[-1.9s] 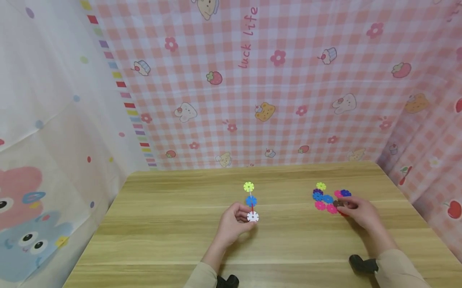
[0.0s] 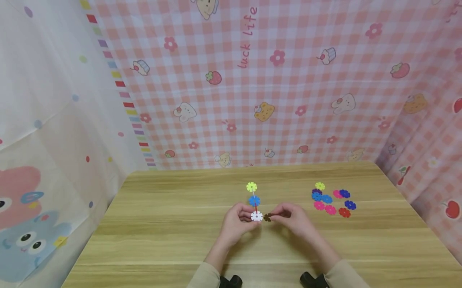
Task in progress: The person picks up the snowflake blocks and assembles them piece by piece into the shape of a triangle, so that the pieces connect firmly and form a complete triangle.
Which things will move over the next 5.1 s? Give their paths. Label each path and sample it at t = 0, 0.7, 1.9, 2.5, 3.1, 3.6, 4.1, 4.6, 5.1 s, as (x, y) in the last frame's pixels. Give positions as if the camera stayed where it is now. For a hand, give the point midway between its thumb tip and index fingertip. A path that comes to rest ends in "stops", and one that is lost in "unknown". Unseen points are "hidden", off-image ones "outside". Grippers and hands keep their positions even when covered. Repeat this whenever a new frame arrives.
yellow, blue and white snowflake block chain: (255, 201) (255, 201) (255, 196) (251, 195) stops
brown snowflake block: (267, 218) (266, 216) (265, 210) (260, 210) (257, 209) stops
red snowflake block: (345, 213) (345, 213) (345, 213) (345, 213) (345, 213) (345, 213) (344, 212) (345, 213) (335, 216)
right hand: (268, 213) (265, 213) (267, 209) (262, 209) (289, 205) (335, 206) (341, 209) (339, 210) (329, 210)

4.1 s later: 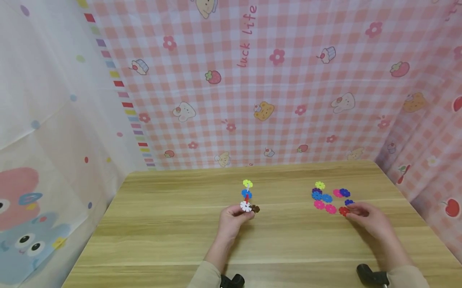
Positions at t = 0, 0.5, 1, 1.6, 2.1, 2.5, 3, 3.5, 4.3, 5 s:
brown snowflake block: (256, 209) (255, 210) (255, 210) (256, 210) (256, 210) (255, 210) (253, 209) (253, 209) (247, 210) (245, 210)
red snowflake block: (344, 211) (346, 212) (335, 215) (277, 214) (265, 214) (260, 215) (258, 213) (259, 213) (255, 212) (253, 212)
right hand: (341, 208) (339, 210) (329, 209) (276, 208) (263, 209) (259, 209) (258, 210) (259, 209) (277, 205) (326, 202)

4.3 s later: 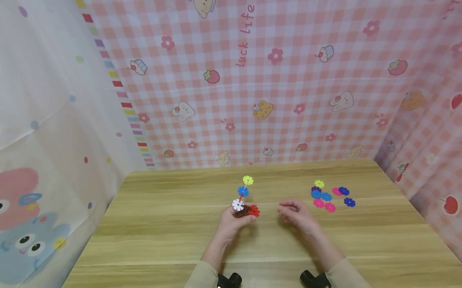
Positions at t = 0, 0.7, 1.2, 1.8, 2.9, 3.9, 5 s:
pink snowflake block: (330, 207) (330, 207) (329, 206) (331, 209) (273, 215) (263, 216) (264, 214)
right hand: (277, 204) (325, 201) (325, 203) (324, 205) (273, 212) (265, 213) (264, 211)

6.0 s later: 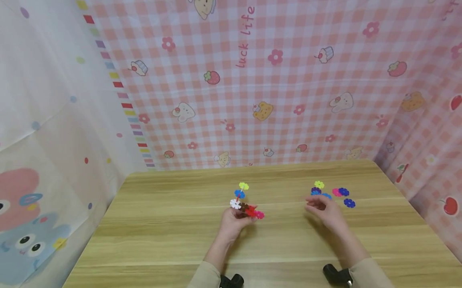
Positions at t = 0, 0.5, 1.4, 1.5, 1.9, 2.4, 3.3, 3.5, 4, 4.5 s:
light blue snowflake block: (327, 196) (327, 196) (327, 199) (328, 200) (328, 208) (318, 216) (268, 220) stops
right hand: (301, 200) (320, 197) (320, 195) (320, 197) (321, 205) (314, 209) (266, 215) stops

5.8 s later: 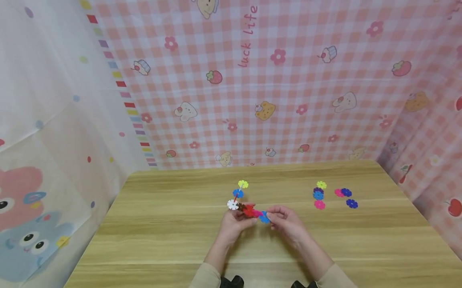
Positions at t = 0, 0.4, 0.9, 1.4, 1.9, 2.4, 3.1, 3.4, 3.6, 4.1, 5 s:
pink snowflake block: (320, 205) (320, 205) (320, 205) (320, 205) (320, 205) (319, 204) (317, 209) (306, 218) (295, 221) (276, 222) (270, 219)
right hand: (265, 211) (266, 211) (268, 210) (308, 201) (315, 201) (314, 202) (312, 206) (303, 212) (291, 215) (273, 217) (269, 215)

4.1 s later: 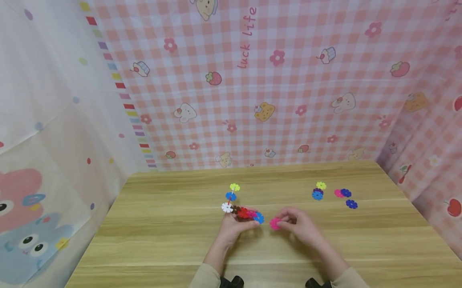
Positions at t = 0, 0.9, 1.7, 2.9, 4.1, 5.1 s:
yellow, blue and white snowflake block chain: (231, 196) (232, 196) (230, 198) (237, 199) (242, 217) (241, 218)
brown snowflake block: (236, 210) (238, 209) (236, 209) (244, 212) (252, 231) (249, 235)
red snowflake block: (243, 213) (245, 212) (243, 212) (252, 213) (259, 229) (257, 235)
pink snowflake block: (252, 214) (253, 214) (252, 214) (260, 214) (267, 226) (265, 235)
light blue snowflake block: (259, 218) (261, 217) (260, 217) (269, 214) (274, 222) (273, 234)
pink snowflake block: (276, 223) (269, 220) (269, 220) (277, 214) (281, 219) (281, 235)
left hand: (255, 214) (256, 213) (256, 213) (256, 215) (241, 198) (242, 197)
right hand: (273, 218) (269, 216) (268, 216) (275, 212) (278, 217) (310, 200)

